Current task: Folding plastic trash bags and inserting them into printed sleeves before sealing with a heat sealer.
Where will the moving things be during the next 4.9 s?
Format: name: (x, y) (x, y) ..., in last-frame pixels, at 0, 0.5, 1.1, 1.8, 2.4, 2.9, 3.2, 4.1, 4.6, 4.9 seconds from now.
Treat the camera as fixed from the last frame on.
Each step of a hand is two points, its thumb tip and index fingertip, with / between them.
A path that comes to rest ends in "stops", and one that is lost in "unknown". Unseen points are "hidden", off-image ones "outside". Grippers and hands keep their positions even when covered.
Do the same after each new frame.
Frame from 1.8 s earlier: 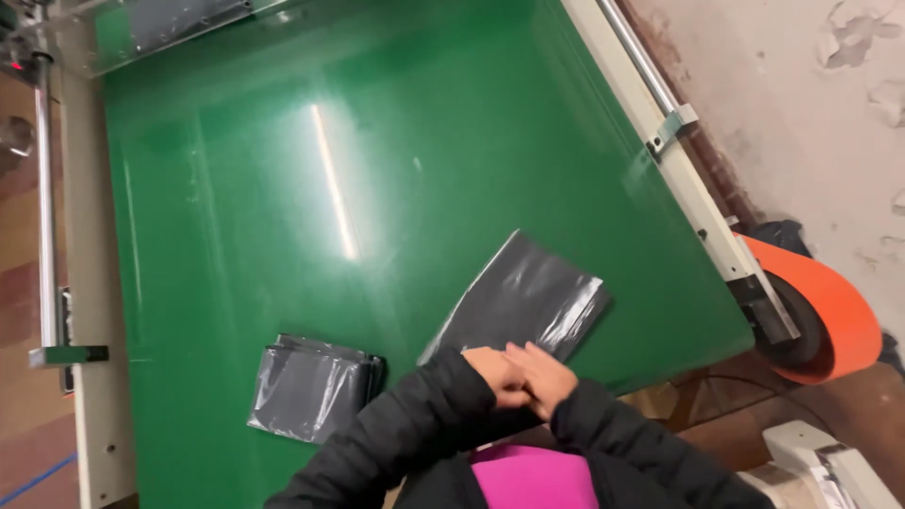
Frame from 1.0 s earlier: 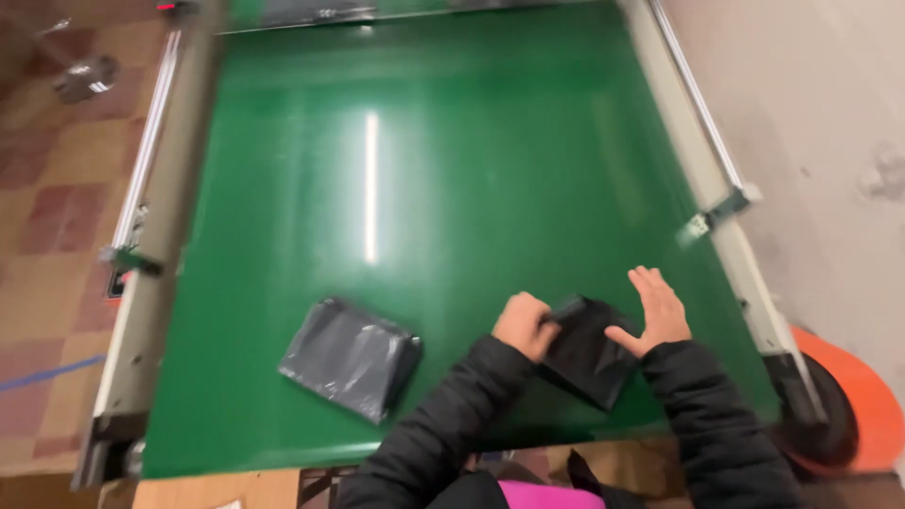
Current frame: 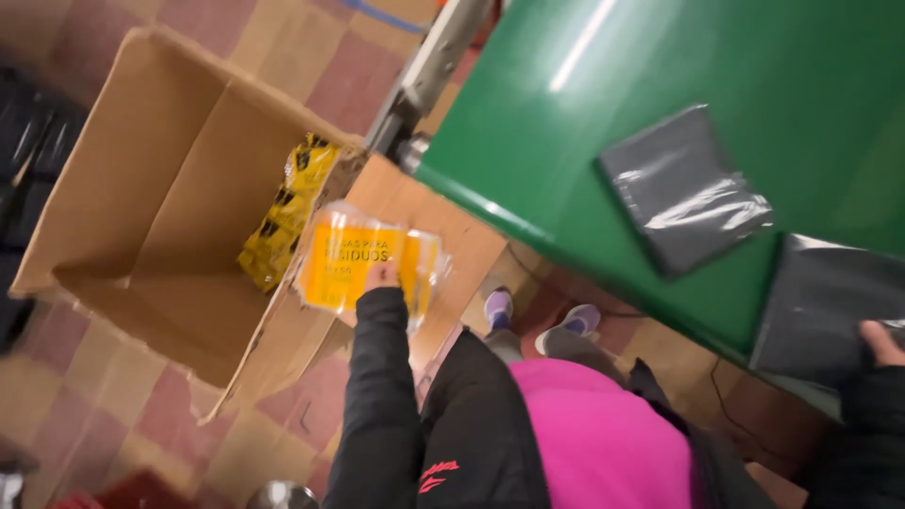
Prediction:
folded black trash bag bundle: (831, 314) (765, 406) (747, 367) (714, 332) (693, 389) hidden hidden hidden hidden hidden
folded black trash bag bundle: (684, 189) (684, 189) (684, 189) (684, 189) (684, 189) (684, 189) (573, 249) (681, 263) (645, 346) (626, 334)
yellow printed plastic sleeve: (365, 263) (777, 251) (802, 256) (735, 238) (728, 327) (845, 249) (823, 264) (841, 311) stops
yellow printed plastic sleeve: hidden (317, 325) (317, 325) (317, 325) (317, 325) (317, 325) (317, 325) (345, 282) (536, 198) (566, 194)
left hand: (396, 261)/(394, 262) (760, 317)/(762, 308) (778, 300)/(771, 281) (674, 272)/(668, 256) (651, 358)/(648, 349) (670, 234)/(679, 226) (573, 200)/(568, 182) (383, 289)/(377, 289) (602, 243)/(605, 238) (613, 257)/(610, 258)
right hand: (867, 322)/(862, 323) (815, 419)/(818, 390) (787, 378)/(792, 358) (788, 285)/(782, 284) (748, 404)/(746, 411) outside (737, 290)/(752, 269) (706, 272)/(702, 260) (699, 357)/(703, 324) (685, 348)/(687, 321)

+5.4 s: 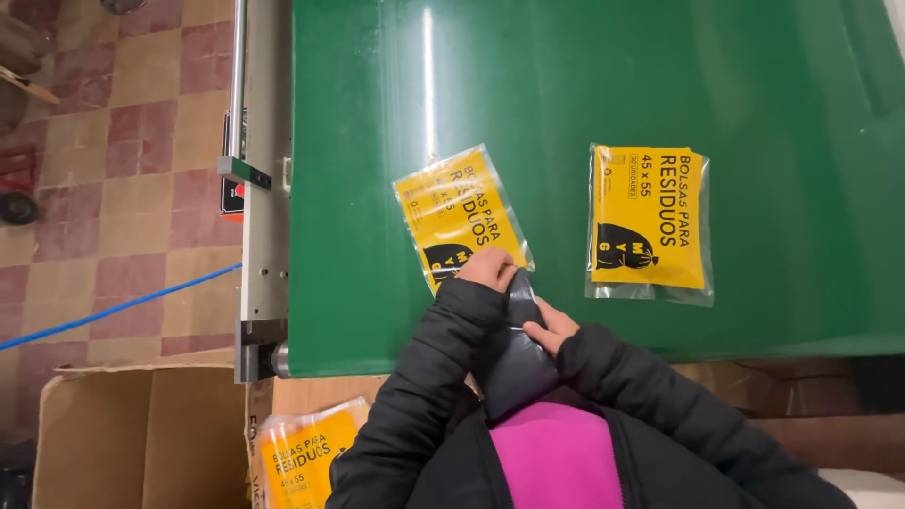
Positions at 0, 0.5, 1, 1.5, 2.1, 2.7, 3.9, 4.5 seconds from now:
folded black trash bag bundle: (515, 351) (490, 352) (505, 380) (535, 190) hidden hidden hidden hidden
yellow printed plastic sleeve: (649, 221) (649, 221) (649, 221) (649, 221) (649, 221) (765, 184) outside outside
yellow printed plastic sleeve: (461, 222) (430, 252) (464, 313) (521, 156) (581, 196) (632, 187) outside outside
left hand: (514, 269)/(509, 263) (411, 325)/(399, 330) (458, 398)/(451, 396) (460, 192)/(456, 193) (600, 213)/(588, 186) (657, 227)/(656, 185) outside outside
right hand: (525, 326)/(523, 292) (500, 287)/(504, 281) (536, 344)/(541, 340) (602, 135)/(598, 154) (650, 257)/(656, 260) (683, 260)/(691, 260) outside outside

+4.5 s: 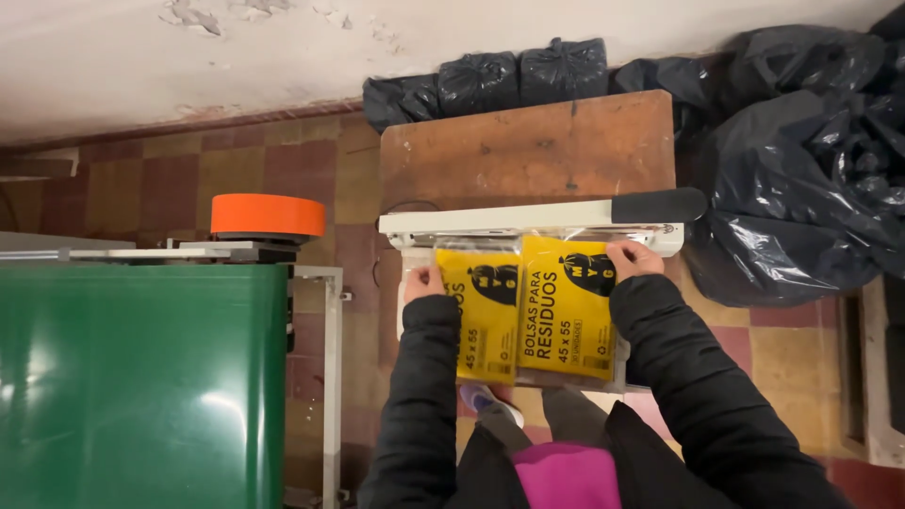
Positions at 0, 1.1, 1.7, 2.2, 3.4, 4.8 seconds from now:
yellow printed plastic sleeve: (478, 311) (469, 295) (461, 286) stops
white heat sealer arm with black handle: (543, 215) (543, 215) (543, 215) (515, 224) (513, 223) (493, 220)
left hand: (437, 265)/(433, 270) (422, 245)/(418, 250) (562, 330)/(544, 284) (553, 328)/(543, 283) (498, 296)/(472, 265) (518, 308)/(470, 261)
right hand: (609, 246)/(608, 246) (615, 230)/(622, 225) (562, 250)/(574, 248) (560, 226)/(578, 218) stops

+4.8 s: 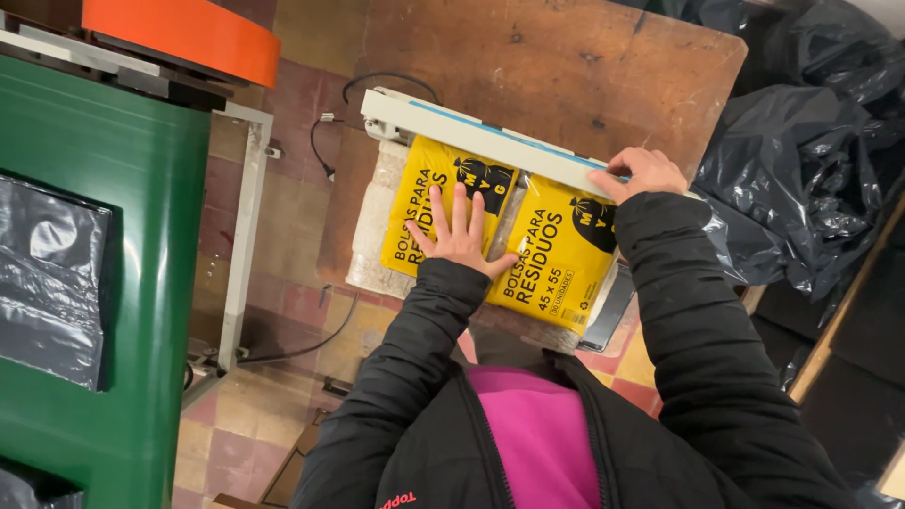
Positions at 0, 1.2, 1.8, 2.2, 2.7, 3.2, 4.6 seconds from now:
yellow printed plastic sleeve: (557, 254) (557, 254) (528, 271) (316, 434) outside outside hidden
yellow printed plastic sleeve: (447, 209) (447, 217) (388, 261) (278, 423) outside outside hidden
white heat sealer arm with black handle: (509, 147) (553, 157) (553, 157) (553, 157) hidden hidden hidden
black trash bag bundle: (35, 488) (35, 488) (35, 488) (35, 488) (35, 488) hidden outside
left hand: (515, 261)/(476, 192) (439, 219)/(421, 204) (369, 295)/(348, 282) (281, 494)/(270, 470) outside outside outside
right hand: (595, 176)/(614, 171) (654, 244)/(646, 253) (562, 279)/(555, 259) (353, 385)/(335, 374) outside outside outside/(126, 490)

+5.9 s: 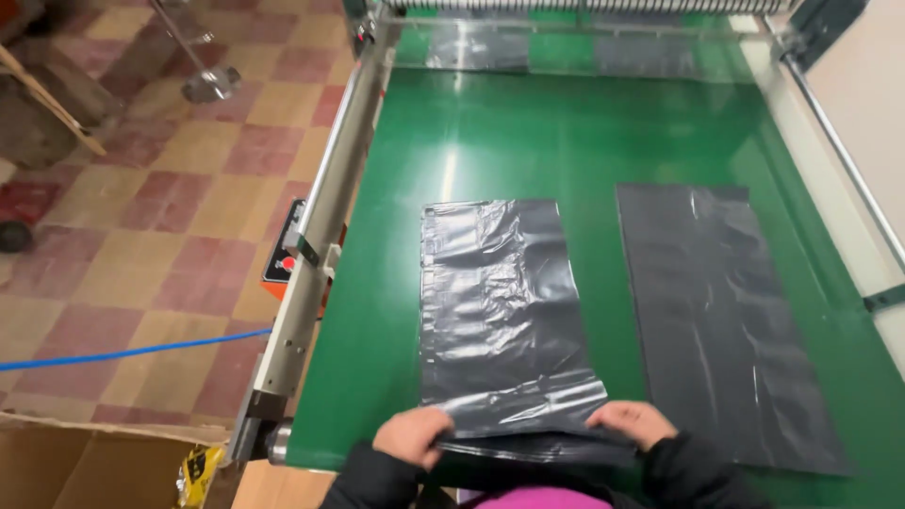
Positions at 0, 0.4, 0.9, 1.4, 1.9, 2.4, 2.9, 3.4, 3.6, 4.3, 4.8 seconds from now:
black trash bag bundle: (506, 325) (503, 319) (510, 305) (519, 341) (531, 371) (521, 375) (462, 420) (424, 420) stops
black trash bag bundle: (718, 322) (718, 322) (718, 322) (718, 322) (718, 322) (718, 322) (718, 322) (634, 300) (658, 317) (595, 316) (624, 329)
left hand: (440, 446)/(445, 432) (452, 327)/(442, 316) (447, 314)/(436, 315) (437, 316)/(429, 317) (520, 378)/(506, 340) (512, 448)/(506, 439) (421, 403)/(408, 399) (643, 455)/(629, 404) (604, 456)/(604, 442) (538, 339)/(534, 338) (542, 342)/(537, 334)
right hand: (604, 419)/(592, 423) (548, 268)/(571, 260) (545, 239)/(548, 235) (603, 358)/(588, 341) (506, 363)/(508, 327) (525, 452)/(504, 420) (665, 384)/(671, 376) (712, 383)/(732, 368) (745, 401)/(736, 391) (612, 262)/(649, 241) (683, 316)/(687, 304)

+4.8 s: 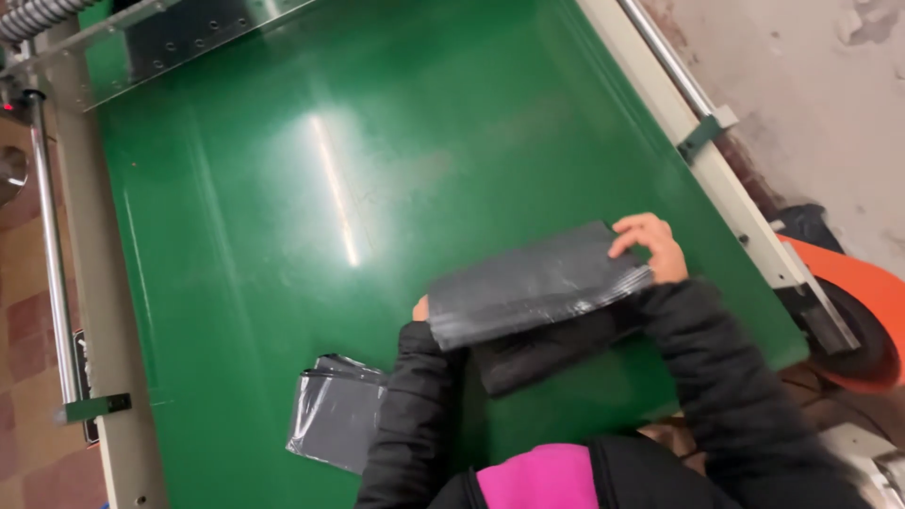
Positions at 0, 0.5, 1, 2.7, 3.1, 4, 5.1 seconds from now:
black trash bag bundle: (540, 300) (546, 308) (546, 357) (611, 267) (582, 375) (505, 412) (510, 257)
yellow printed plastic sleeve: hidden hidden hidden (207, 492) (405, 317) (479, 281) (474, 212)
left hand: (460, 302)/(455, 288) (486, 340)/(470, 336) (508, 349)/(520, 373) (219, 458)/(222, 457) (462, 359)/(457, 356) (519, 348)/(515, 340) (416, 284)/(408, 285)
right hand: (611, 267)/(616, 253) (640, 307)/(634, 291) (568, 410)/(562, 385) (616, 262)/(625, 267) (607, 369)/(605, 344) (522, 387)/(538, 360) (588, 220)/(589, 228)

